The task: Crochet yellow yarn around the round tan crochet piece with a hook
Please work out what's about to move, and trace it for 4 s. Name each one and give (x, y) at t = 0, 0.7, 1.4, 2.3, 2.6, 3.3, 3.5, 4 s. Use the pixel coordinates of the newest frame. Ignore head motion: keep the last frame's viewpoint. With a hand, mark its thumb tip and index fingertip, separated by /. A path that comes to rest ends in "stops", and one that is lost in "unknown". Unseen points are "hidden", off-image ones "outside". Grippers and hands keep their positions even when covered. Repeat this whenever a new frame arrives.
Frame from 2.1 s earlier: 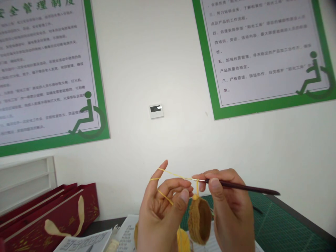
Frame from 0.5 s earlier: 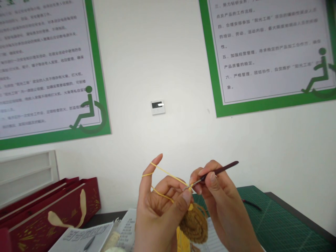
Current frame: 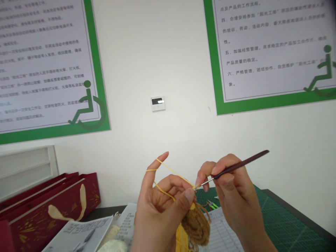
crochet hook with dark red handle: (231, 169) (259, 198) (242, 199) (234, 173) (209, 175) (207, 198) (228, 201) (208, 173)
round tan crochet piece: (197, 225) (198, 221) (198, 226) (189, 223) (188, 219) (190, 225) (195, 230) (188, 230)
left hand: (195, 184)/(165, 154) (195, 188)/(163, 155) (196, 191)/(167, 158) (191, 183)/(158, 151) (191, 183)/(170, 156) (192, 185)/(166, 157) (199, 193)/(180, 160) (193, 190)/(174, 157)
right hand: (225, 171)/(216, 175) (225, 196)/(217, 190) (208, 197)/(205, 194) (224, 171)/(213, 178) (197, 171)/(198, 185) (194, 190)/(189, 195) (205, 194)/(199, 195) (206, 168)/(201, 184)

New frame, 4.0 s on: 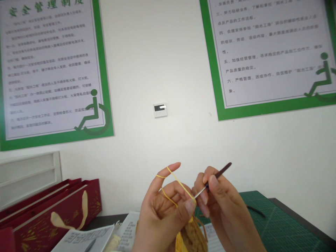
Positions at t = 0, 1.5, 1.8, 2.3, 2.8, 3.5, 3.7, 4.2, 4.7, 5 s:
crochet hook with dark red handle: (212, 181) (235, 180) (249, 195) (252, 218) (237, 216) (211, 181) (213, 183) (231, 212) (216, 183) (217, 185)
round tan crochet piece: (194, 237) (195, 224) (195, 223) (199, 222) (193, 216) (196, 217) (196, 220) (201, 238) (195, 239) (198, 223)
yellow yarn: (180, 182) (183, 183) (183, 181) (181, 181) (174, 176) (177, 178) (176, 179) (182, 185) (183, 188) (181, 183)
left hand: (198, 196)/(179, 165) (198, 195)/(185, 171) (198, 194)/(183, 171) (196, 197)/(183, 170) (195, 188)/(166, 161) (194, 189)/(177, 165) (195, 190)/(177, 166) (201, 204)/(188, 169) (202, 208)/(189, 174) (199, 197)/(184, 171)
right hand: (209, 176)/(206, 191) (225, 185)/(216, 187) (222, 198)/(214, 197) (212, 207)/(205, 206) (209, 199)/(203, 198) (202, 177)/(203, 191) (202, 179)/(203, 190) (209, 211)/(202, 210) (218, 177)/(209, 190) (203, 188)/(201, 191)

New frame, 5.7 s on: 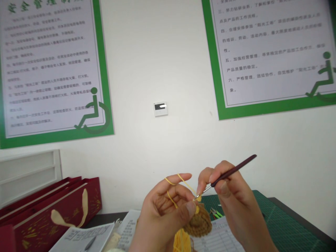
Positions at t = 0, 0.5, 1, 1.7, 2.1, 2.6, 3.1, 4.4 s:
crochet hook with dark red handle: (225, 176) (243, 183) (252, 224) (236, 216) (205, 178) (212, 181) (236, 207) (219, 178)
round tan crochet piece: (197, 220) (197, 220) (197, 214) (190, 209) (192, 212) (193, 216) (204, 232) (190, 221)
yellow yarn: (187, 184) (187, 184) (184, 183) (176, 176) (182, 182) (178, 180) (187, 187) (185, 186)
left hand: (201, 200)/(189, 177) (200, 199)/(190, 177) (198, 197)/(187, 175) (193, 188)/(175, 165) (194, 192)/(185, 173) (195, 190)/(182, 171) (206, 210)/(194, 174) (201, 198)/(188, 180)
right hand: (220, 181)/(212, 184) (225, 188)/(219, 191) (216, 216)/(206, 215) (206, 202)/(202, 199) (203, 171)/(203, 192) (201, 178)/(202, 189) (217, 206)/(209, 207) (214, 179)/(207, 184)

